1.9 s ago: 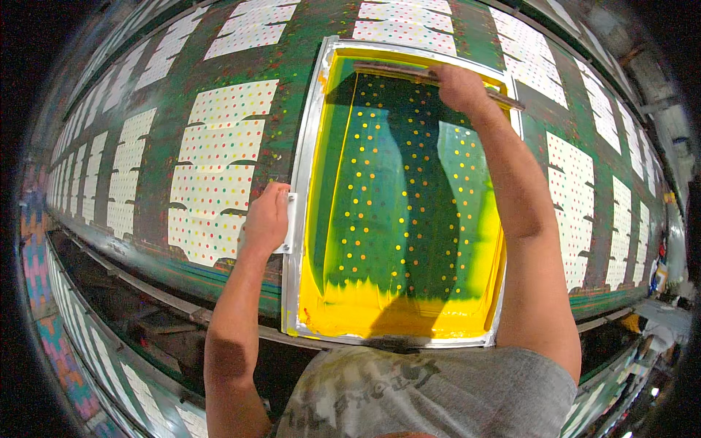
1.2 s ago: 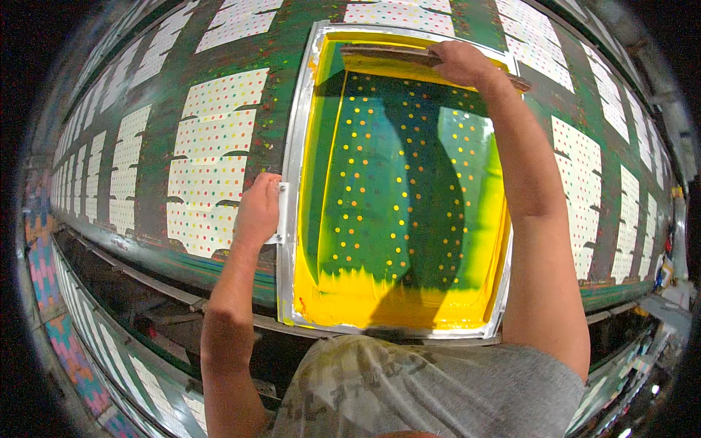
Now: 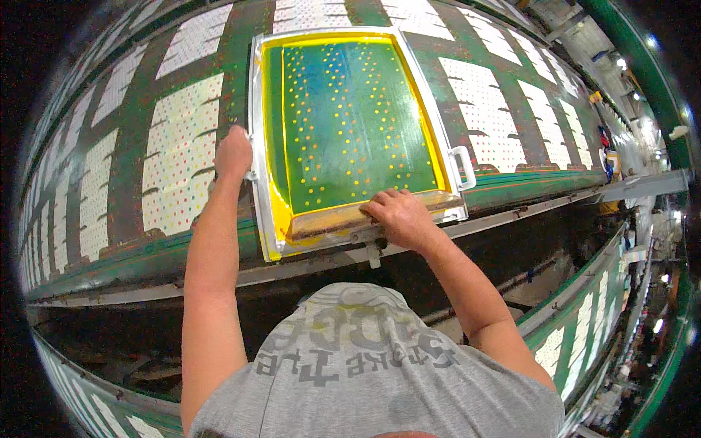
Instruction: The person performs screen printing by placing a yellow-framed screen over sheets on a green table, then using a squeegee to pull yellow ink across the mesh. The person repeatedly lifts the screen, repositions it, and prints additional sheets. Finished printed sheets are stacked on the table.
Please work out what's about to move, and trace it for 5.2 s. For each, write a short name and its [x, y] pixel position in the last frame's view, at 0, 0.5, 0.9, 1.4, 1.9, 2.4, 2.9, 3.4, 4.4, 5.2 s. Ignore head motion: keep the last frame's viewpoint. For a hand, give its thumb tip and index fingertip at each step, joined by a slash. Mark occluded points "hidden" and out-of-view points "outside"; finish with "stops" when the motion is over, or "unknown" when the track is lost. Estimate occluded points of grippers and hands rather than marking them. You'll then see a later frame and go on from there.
aluminium printing screen with green mesh and yellow border: [348, 131] [338, 129] [332, 131] [351, 121] [389, 106] [472, 109] [497, 119] [470, 126] [486, 127] [480, 119]
paint-stained wooden squeegee: [375, 217] [377, 225] [379, 223] [377, 227] [413, 204] [497, 190] [519, 192] [500, 199] [513, 197] [488, 84]
left hand: [240, 135]/[239, 136] [228, 138]/[226, 138] [226, 134]/[223, 146] [226, 134]/[228, 150] [241, 109]/[244, 124] [371, 90]/[367, 103] [413, 101]/[406, 110] [416, 109]/[403, 116] [424, 115]/[418, 111] [424, 120]/[419, 117]
right hand: [385, 220]/[368, 208] [409, 245]/[387, 232] [461, 183]/[465, 161] [457, 177]/[454, 160] [484, 159]/[481, 142] [529, 160]/[527, 150] [545, 165]/[544, 157] [526, 211]/[525, 196] [528, 200]/[518, 188] [481, 89]/[473, 82]

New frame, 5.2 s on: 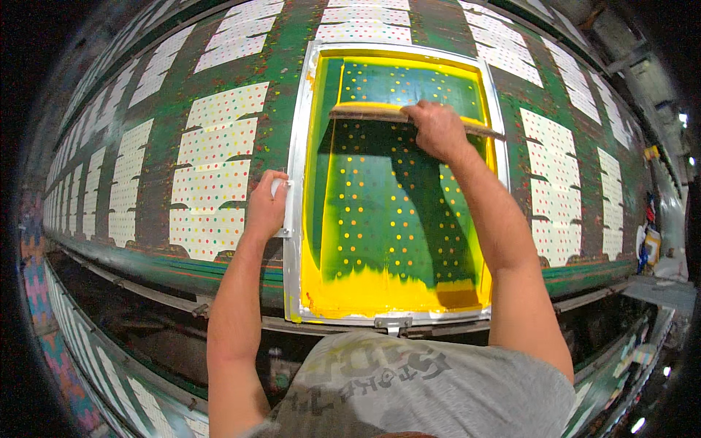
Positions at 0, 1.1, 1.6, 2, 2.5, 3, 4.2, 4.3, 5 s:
aluminium printing screen with green mesh and yellow border: [399, 175] [395, 175] [401, 179] [405, 184] [409, 187] [394, 172] [459, 177] [478, 192] [564, 213]
paint-stained wooden squeegee: [418, 118] [417, 68] [423, 161] [419, 252] [411, 306] [417, 313] [436, 302] [458, 307] [550, 300]
left hand: [283, 183]/[283, 177] [280, 186]/[280, 182] [283, 179]/[283, 174] [287, 170]/[289, 162] [279, 160]/[282, 155] [262, 159]/[263, 159] [269, 137]/[273, 149] [298, 147]/[300, 159] [480, 182]/[472, 187]
right hand: [420, 124]/[407, 112] [420, 69]/[410, 62] [430, 160]/[417, 153] [425, 255]/[412, 243] [415, 310]/[402, 296] [448, 337]/[433, 326] [542, 269]/[547, 249] [551, 271]/[555, 253] [594, 265]/[595, 255]

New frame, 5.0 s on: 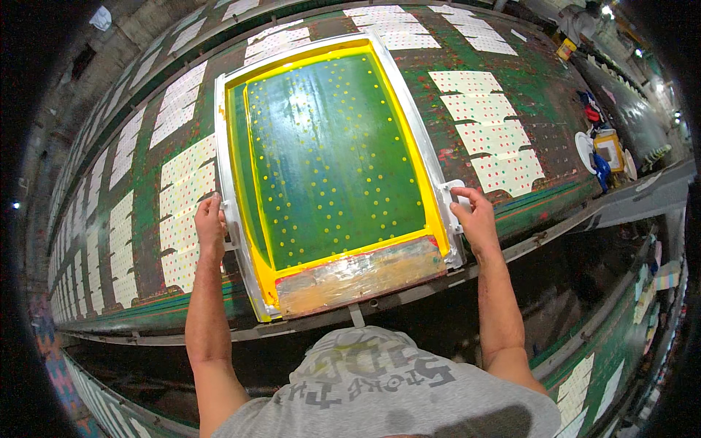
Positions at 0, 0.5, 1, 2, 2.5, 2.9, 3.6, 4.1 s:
paint-stained wooden squeegee: [361, 278] [360, 277] [367, 271] [353, 235] [329, 109] [319, 75] [317, 78] [343, 166]
left hand: [214, 195]/[220, 200] [229, 194]/[230, 197] [248, 189]/[242, 196] [253, 196]/[244, 195] [243, 201]/[236, 202] [243, 206]/[236, 210] [241, 205]/[233, 206] [243, 199]/[234, 198]
right hand: [451, 207]/[451, 193] [424, 263]/[420, 241] [410, 275]/[395, 266] [364, 242]/[342, 232] [331, 113]/[314, 107] [319, 77]/[306, 75] [316, 77]/[306, 75] [347, 164]/[332, 161]

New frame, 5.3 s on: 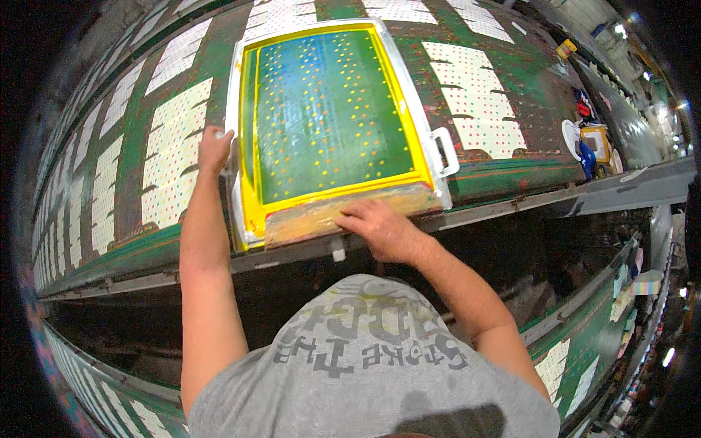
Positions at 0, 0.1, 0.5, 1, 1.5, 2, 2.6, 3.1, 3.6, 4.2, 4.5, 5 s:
aluminium printing screen with green mesh and yellow border: [329, 123] [325, 122] [322, 124] [328, 110] [377, 89] [472, 115] [484, 121] [445, 124] [462, 115] [471, 113] [468, 111] [464, 107]
paint-stained wooden squeegee: [350, 217] [353, 214] [355, 211] [355, 214] [410, 189] [506, 190] [512, 193] [496, 196] [507, 182] [499, 161] [481, 105] [452, 44]
left hand: [232, 131]/[219, 131] [229, 131]/[215, 132] [225, 130]/[214, 141] [218, 140]/[214, 143] [233, 105]/[230, 109] [359, 98]/[349, 100] [368, 98]/[356, 100] [368, 114]/[360, 111] [382, 110]/[375, 105] [404, 106]/[385, 104] [403, 108]/[386, 109] [407, 112]/[388, 113]
right hand: [369, 239]/[343, 221] [376, 238]/[352, 219] [443, 169]/[445, 145] [443, 164]/[442, 147] [484, 142]/[484, 127] [540, 152]/[537, 145] [546, 159]/[543, 150] [523, 209]/[520, 189] [520, 189]/[512, 172] [508, 166]/[499, 150] [485, 111]/[473, 100] [444, 50]/[434, 44]

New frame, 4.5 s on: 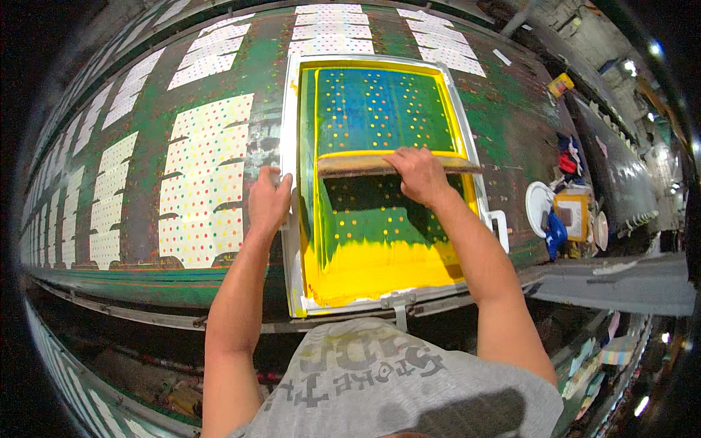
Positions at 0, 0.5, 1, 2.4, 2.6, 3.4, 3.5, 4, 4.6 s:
aluminium printing screen with green mesh and yellow border: [381, 173] [378, 166] [378, 165] [387, 177] [386, 172] [397, 172] [402, 170] [316, 179] [190, 303]
paint-stained wooden squeegee: [400, 165] [384, 78] [385, 62] [404, 279] [403, 280] [401, 284] [405, 284] [348, 321] [290, 376]
left hand: [289, 175]/[275, 173] [288, 182]/[272, 181] [286, 185]/[270, 184] [273, 192]/[267, 186] [269, 194]/[262, 189] [253, 199]/[249, 197] [253, 197]/[248, 194] [155, 255]/[153, 254] [160, 399]/[158, 397]
right hand: [405, 172]/[389, 159] [381, 82]/[370, 75] [391, 67]/[378, 65] [413, 299]/[391, 277] [416, 304]/[395, 284] [497, 236]/[496, 219] [505, 239]/[505, 218] [471, 263]/[463, 228] [344, 299]/[314, 275]

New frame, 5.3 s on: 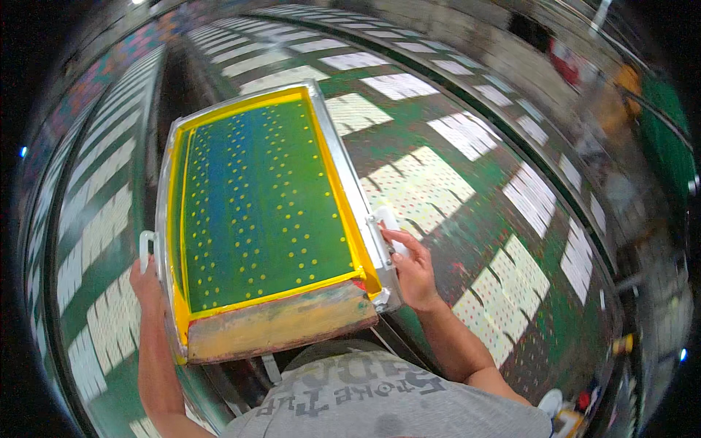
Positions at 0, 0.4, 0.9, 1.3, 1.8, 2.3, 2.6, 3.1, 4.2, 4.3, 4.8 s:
aluminium printing screen with green mesh and yellow border: [263, 214] [210, 250] [221, 279] [267, 298] [364, 346] [348, 357] [323, 354] [303, 361] [263, 364] [263, 364] [270, 368]
paint-stained wooden squeegee: [280, 323] [273, 337] [300, 333] [360, 331] [454, 324] [446, 317] [421, 309] [407, 323] [407, 316] [407, 317] [403, 322]
left hand: [152, 258]/[153, 257] [141, 315]/[134, 319] [161, 354]/[156, 350] [202, 416]/[194, 417] outside outside outside outside outside outside outside
right hand: [392, 261]/[382, 234] [366, 233]/[349, 212] [378, 207]/[353, 187] [391, 185]/[361, 173] [410, 179]/[376, 179] [377, 191]/[350, 191] [345, 205]/[320, 213] [342, 224]/[324, 232] [394, 279]/[383, 281] [408, 289]/[401, 296] [399, 289]/[396, 299]

